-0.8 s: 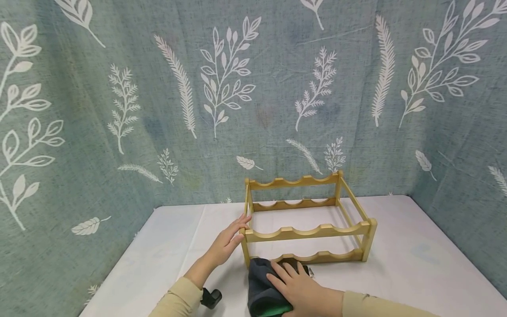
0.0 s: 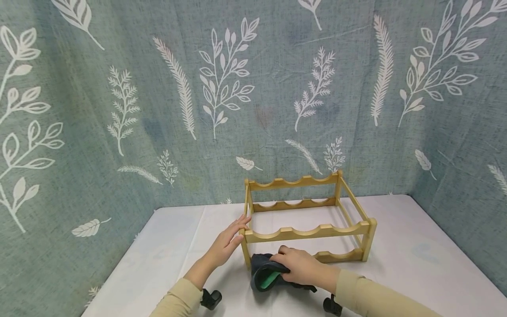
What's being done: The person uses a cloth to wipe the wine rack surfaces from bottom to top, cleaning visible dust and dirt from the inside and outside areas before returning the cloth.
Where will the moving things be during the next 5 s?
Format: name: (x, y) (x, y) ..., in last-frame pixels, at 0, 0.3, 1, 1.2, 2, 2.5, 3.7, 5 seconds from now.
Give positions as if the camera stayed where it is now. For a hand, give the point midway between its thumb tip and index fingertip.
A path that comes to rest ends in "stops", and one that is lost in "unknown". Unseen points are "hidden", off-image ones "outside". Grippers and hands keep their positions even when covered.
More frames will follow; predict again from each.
dark gray and green cloth: (271, 273) (300, 270) (348, 267) (307, 277) (302, 271) (361, 267) (374, 248) (388, 239)
right hand: (266, 268) (297, 264) (344, 269) (304, 273) (299, 267) (360, 266) (374, 246) (387, 230)

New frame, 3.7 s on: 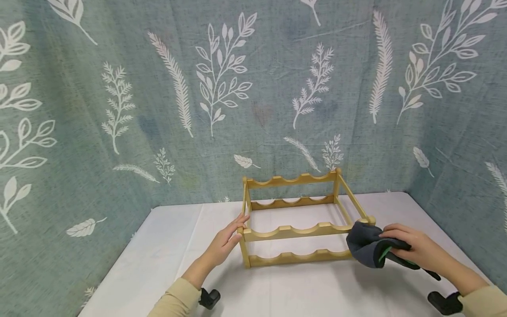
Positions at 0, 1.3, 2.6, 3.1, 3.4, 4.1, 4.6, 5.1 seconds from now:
dark gray and green cloth: (372, 246) (387, 237) (269, 256) (269, 252) (314, 245) (350, 244) (279, 258) (268, 248)
right hand: (373, 244) (385, 229) (265, 247) (266, 240) (312, 235) (353, 239) (281, 252) (268, 240)

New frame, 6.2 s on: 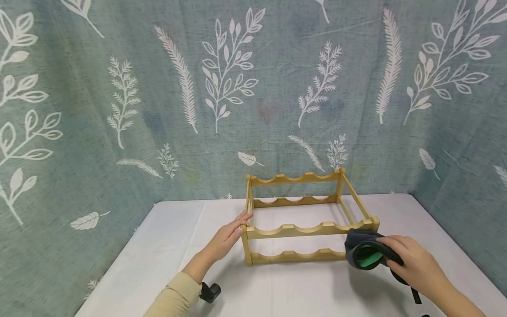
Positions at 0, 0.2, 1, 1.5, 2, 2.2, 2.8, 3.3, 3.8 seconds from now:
dark gray and green cloth: (367, 250) (332, 255) (257, 250) (256, 270) (253, 253) (263, 268) (284, 208) (287, 196) (268, 224)
wooden wine rack: (306, 218) (306, 218) (306, 218) (306, 218) (306, 218) (306, 218) (307, 223) (308, 234) (313, 249)
left hand: (239, 227) (239, 228) (236, 220) (235, 224) (236, 223) (236, 224) (241, 237) (239, 251) (238, 268)
right hand: (370, 249) (335, 254) (258, 244) (251, 262) (253, 250) (259, 260) (284, 207) (284, 191) (263, 219)

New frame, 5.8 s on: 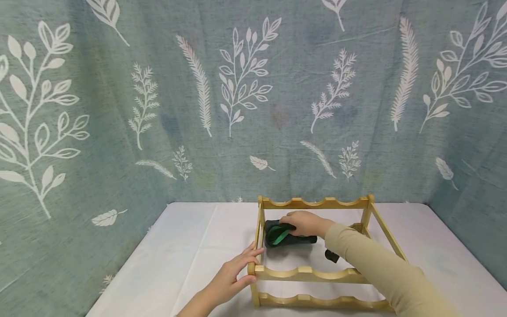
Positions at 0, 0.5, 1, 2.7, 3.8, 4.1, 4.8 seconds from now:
dark gray and green cloth: (283, 233) (325, 233) (344, 232) (349, 208) (330, 209) (352, 207) (387, 198)
right hand: (276, 229) (315, 228) (331, 224) (332, 199) (322, 203) (344, 200) (380, 192)

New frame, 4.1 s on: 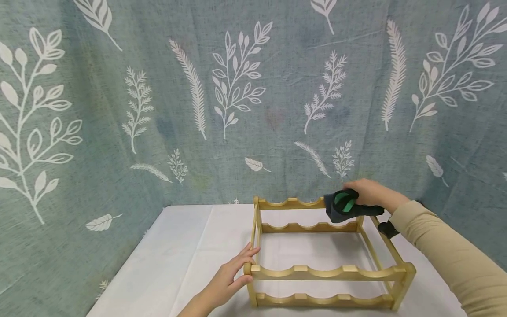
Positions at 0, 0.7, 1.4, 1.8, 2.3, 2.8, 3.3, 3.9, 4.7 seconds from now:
dark gray and green cloth: (345, 205) (379, 196) (360, 189) (365, 195) (370, 214) (366, 204) (364, 221) (383, 248) hidden
wooden wine rack: (318, 253) (318, 253) (318, 253) (308, 248) (299, 242) (299, 240) (303, 242) (306, 251) (308, 250)
right hand: (338, 199) (372, 190) (355, 186) (358, 192) (361, 211) (357, 203) (357, 221) (373, 240) unknown

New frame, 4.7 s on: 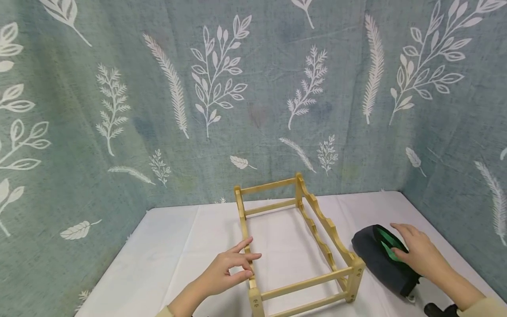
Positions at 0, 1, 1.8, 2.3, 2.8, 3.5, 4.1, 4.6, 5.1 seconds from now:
dark gray and green cloth: hidden (383, 249) (359, 251) (328, 259) (316, 269) (281, 301) (284, 297) (327, 292) (323, 299)
wooden wine rack: (292, 247) (292, 247) (292, 247) (292, 247) (291, 244) (288, 235) stops

